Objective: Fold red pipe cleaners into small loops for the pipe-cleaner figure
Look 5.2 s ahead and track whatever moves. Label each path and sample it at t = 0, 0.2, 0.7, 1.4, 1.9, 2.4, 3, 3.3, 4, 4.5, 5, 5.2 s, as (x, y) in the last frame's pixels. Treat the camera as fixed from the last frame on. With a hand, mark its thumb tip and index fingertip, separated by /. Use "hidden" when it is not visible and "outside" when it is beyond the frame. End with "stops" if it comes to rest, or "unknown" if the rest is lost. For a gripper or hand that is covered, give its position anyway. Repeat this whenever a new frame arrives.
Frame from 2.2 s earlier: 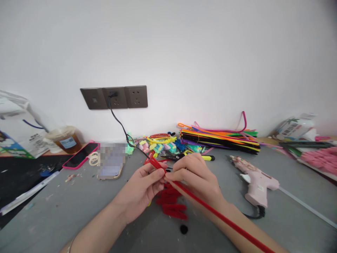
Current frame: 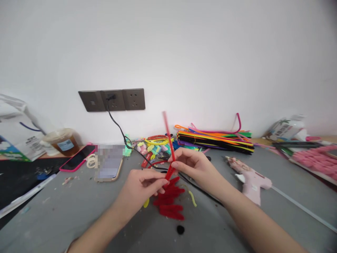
red pipe cleaner: (173, 156) (168, 160) (173, 154) (171, 157) (175, 158) (173, 157) (170, 159) (170, 159) (168, 158) (175, 157) (181, 158) (182, 158)
left hand: (170, 183)/(171, 181) (177, 189)/(176, 190) (167, 172)/(160, 176) (166, 170)/(167, 170) (161, 165)/(160, 165) (164, 167)/(164, 168) (166, 173)/(162, 177) (168, 173)/(163, 177) stops
right hand: (169, 163)/(174, 165) (167, 168)/(171, 168) (171, 164)/(173, 164) (165, 169)/(170, 168) (163, 172)/(167, 171) (164, 168)/(168, 169) (163, 171)/(170, 171) (163, 171)/(170, 169) (166, 162)/(171, 160) (168, 162)/(169, 164) (171, 162)/(176, 163) (171, 161)/(178, 164)

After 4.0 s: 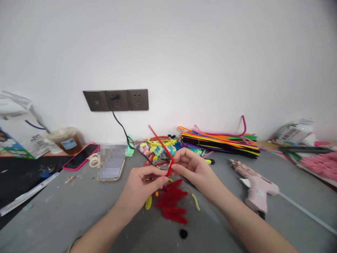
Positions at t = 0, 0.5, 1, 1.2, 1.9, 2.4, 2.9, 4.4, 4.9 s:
red pipe cleaner: (172, 160) (179, 159) (185, 161) (187, 161) (186, 160) (186, 162) (182, 166) (177, 183) (176, 181)
left hand: (171, 178)/(168, 177) (170, 179)/(167, 179) (170, 177)/(168, 178) (170, 177)/(169, 179) (166, 169)/(165, 166) (164, 169)/(163, 169) (158, 162)/(155, 159) (170, 174)/(167, 173) (167, 172)/(166, 171)
right hand: (171, 164)/(174, 162) (172, 164)/(173, 166) (176, 164)/(180, 165) (175, 163)/(182, 166) (175, 162)/(183, 164) (175, 165)/(182, 164) (171, 170)/(178, 166) (170, 178)/(172, 187) (166, 177)/(171, 182)

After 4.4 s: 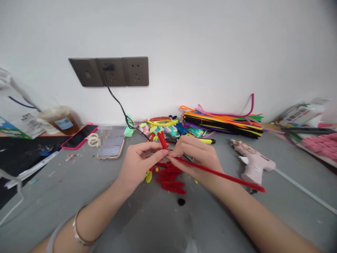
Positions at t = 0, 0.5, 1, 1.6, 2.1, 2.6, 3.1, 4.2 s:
red pipe cleaner: (178, 159) (177, 157) (175, 152) (176, 160) (177, 166) (173, 151) (174, 147) (170, 154)
left hand: (171, 150)/(167, 150) (169, 148)/(166, 147) (165, 145)/(162, 146) (176, 164)/(171, 166) (183, 177)/(181, 180) (177, 163)/(173, 165) (169, 147)/(168, 145) (175, 155)/(170, 157)
right hand: (170, 155)/(172, 162) (166, 153)/(172, 158) (170, 152)/(168, 154) (175, 154)/(175, 155) (174, 158)/(173, 156) (172, 149)/(174, 145) (173, 140)/(175, 144) (168, 145)/(170, 148)

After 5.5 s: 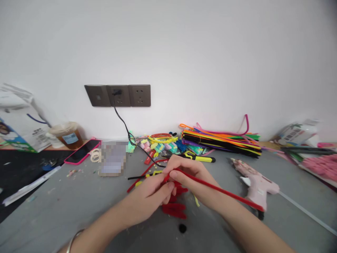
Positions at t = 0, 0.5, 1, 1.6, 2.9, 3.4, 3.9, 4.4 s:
red pipe cleaner: (174, 174) (175, 167) (174, 165) (173, 162) (167, 168) (167, 167) (170, 167) (172, 167)
left hand: (175, 181)/(171, 197) (175, 180)/(170, 168) (172, 176)/(168, 165) (164, 165)/(163, 164) (165, 165)/(161, 164) (166, 161)/(163, 167) (167, 165)/(160, 171) (170, 173)/(171, 178)
right hand: (169, 168)/(163, 171) (172, 159)/(174, 161) (170, 163)/(173, 165) (174, 159)/(174, 161) (166, 167)/(172, 175) (168, 164)/(169, 169) (172, 162)/(173, 165) (170, 163)/(172, 166)

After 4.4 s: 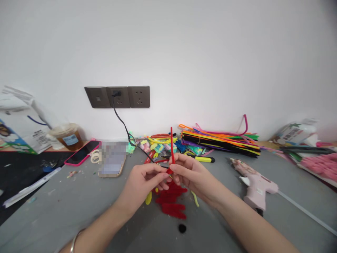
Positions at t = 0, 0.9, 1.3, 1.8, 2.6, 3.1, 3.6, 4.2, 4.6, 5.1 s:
red pipe cleaner: (171, 167) (174, 166) (176, 170) (170, 163) (165, 168) (168, 173) (175, 186) (171, 170) (167, 172) (167, 176)
left hand: (170, 174)/(170, 178) (171, 173)/(173, 180) (172, 177)/(173, 181) (166, 164)/(167, 165) (168, 167)/(165, 171) (172, 177)/(167, 180) (179, 204)/(175, 203) (174, 179)/(172, 187) (171, 175)/(167, 171) (173, 177)/(170, 183)
right hand: (169, 164)/(171, 166) (173, 164)/(172, 164) (175, 166)/(176, 170) (172, 164)/(173, 169) (167, 169)/(166, 172) (172, 169)/(174, 169) (173, 182)/(173, 177) (170, 166)/(171, 162) (167, 170)/(171, 169) (167, 173)/(169, 176)

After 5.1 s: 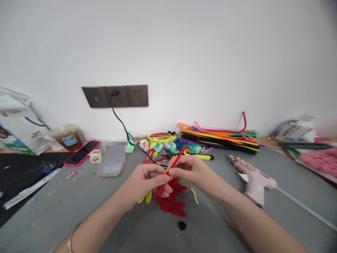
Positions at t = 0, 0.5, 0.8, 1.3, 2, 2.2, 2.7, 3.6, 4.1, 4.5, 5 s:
red pipe cleaner: (166, 174) (166, 171) (167, 173) (172, 182) (170, 171) (166, 170) (165, 167) (173, 181) (168, 173) (168, 172) (164, 173)
left hand: (172, 175)/(169, 181) (171, 172)/(166, 178) (172, 176)/(167, 180) (175, 187)/(174, 196) (167, 165)/(171, 173) (166, 168)/(167, 178) (167, 166)/(166, 176) (179, 187)/(176, 203) (174, 180)/(178, 187) (174, 177)/(177, 183) (172, 171)/(174, 179)
right hand: (166, 172)/(168, 175) (167, 167)/(169, 167) (168, 170)/(169, 170) (170, 181)/(173, 185) (176, 171)/(173, 176) (170, 175)/(168, 182) (171, 174)/(169, 180) (171, 171)/(176, 169) (169, 162)/(174, 164) (168, 163)/(171, 161) (178, 155)/(183, 157)

